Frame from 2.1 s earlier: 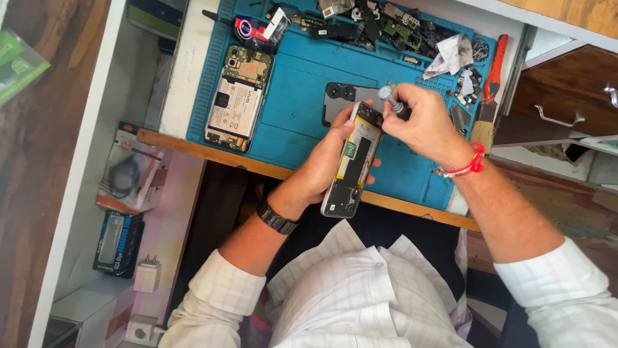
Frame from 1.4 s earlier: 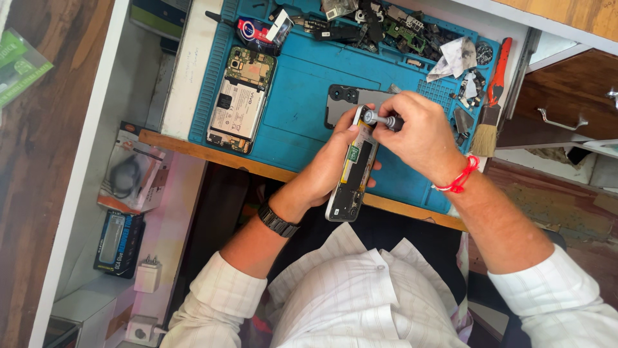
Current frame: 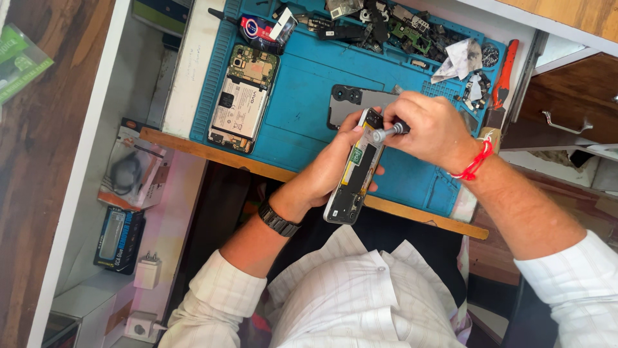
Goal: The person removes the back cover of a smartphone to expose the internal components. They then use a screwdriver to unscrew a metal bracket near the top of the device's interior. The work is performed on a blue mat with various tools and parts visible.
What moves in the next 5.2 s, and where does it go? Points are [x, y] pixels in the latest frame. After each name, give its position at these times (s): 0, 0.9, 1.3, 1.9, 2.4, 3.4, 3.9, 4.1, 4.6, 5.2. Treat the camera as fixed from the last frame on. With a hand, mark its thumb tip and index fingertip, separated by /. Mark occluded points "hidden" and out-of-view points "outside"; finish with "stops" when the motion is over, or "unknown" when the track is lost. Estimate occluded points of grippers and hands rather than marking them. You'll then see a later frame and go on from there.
black and silver precision screwdriver: [392, 131] [410, 110] [402, 115] [386, 122] [386, 119] [387, 124] [391, 107] [403, 108] [389, 124] [386, 126]
right hand: [381, 133]/[394, 122] [400, 114]/[408, 104] [389, 119]/[393, 105] [380, 126]/[387, 114] [382, 127]/[385, 112] [377, 130]/[386, 116] [380, 117]/[387, 105] [388, 115]/[393, 106] [381, 130]/[383, 114] [377, 129]/[387, 115]

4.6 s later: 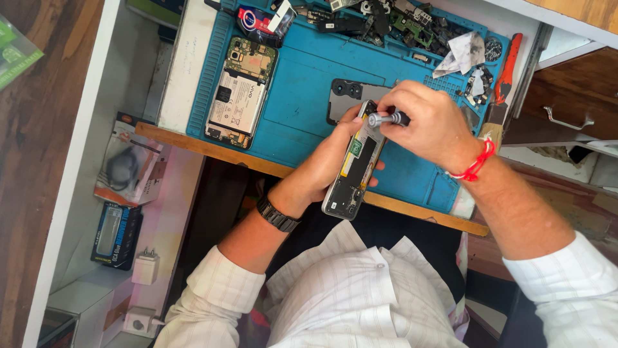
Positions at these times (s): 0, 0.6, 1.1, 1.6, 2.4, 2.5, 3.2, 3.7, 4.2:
black and silver precision screwdriver: [390, 119] [387, 121] [392, 121] [388, 126] [408, 107] [406, 106] [389, 113] stops
right hand: [382, 125]/[385, 109] [378, 124]/[388, 110] [383, 126]/[388, 110] [378, 127]/[388, 115] [392, 118]/[399, 105] [396, 113]/[403, 101] [380, 118]/[383, 105] [376, 119]/[383, 107] [378, 112]/[383, 104]

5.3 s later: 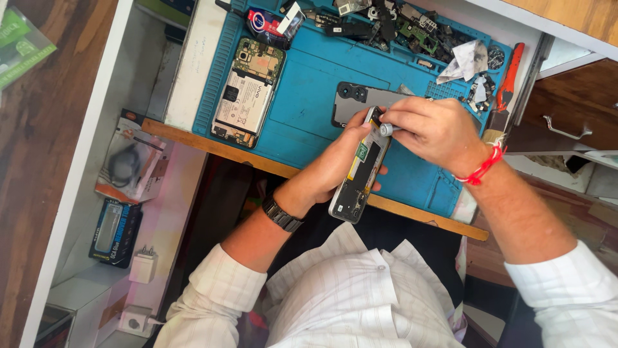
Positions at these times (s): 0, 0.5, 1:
right hand: [393, 130]/[387, 118] [387, 130]/[390, 116] [379, 127]/[390, 114]

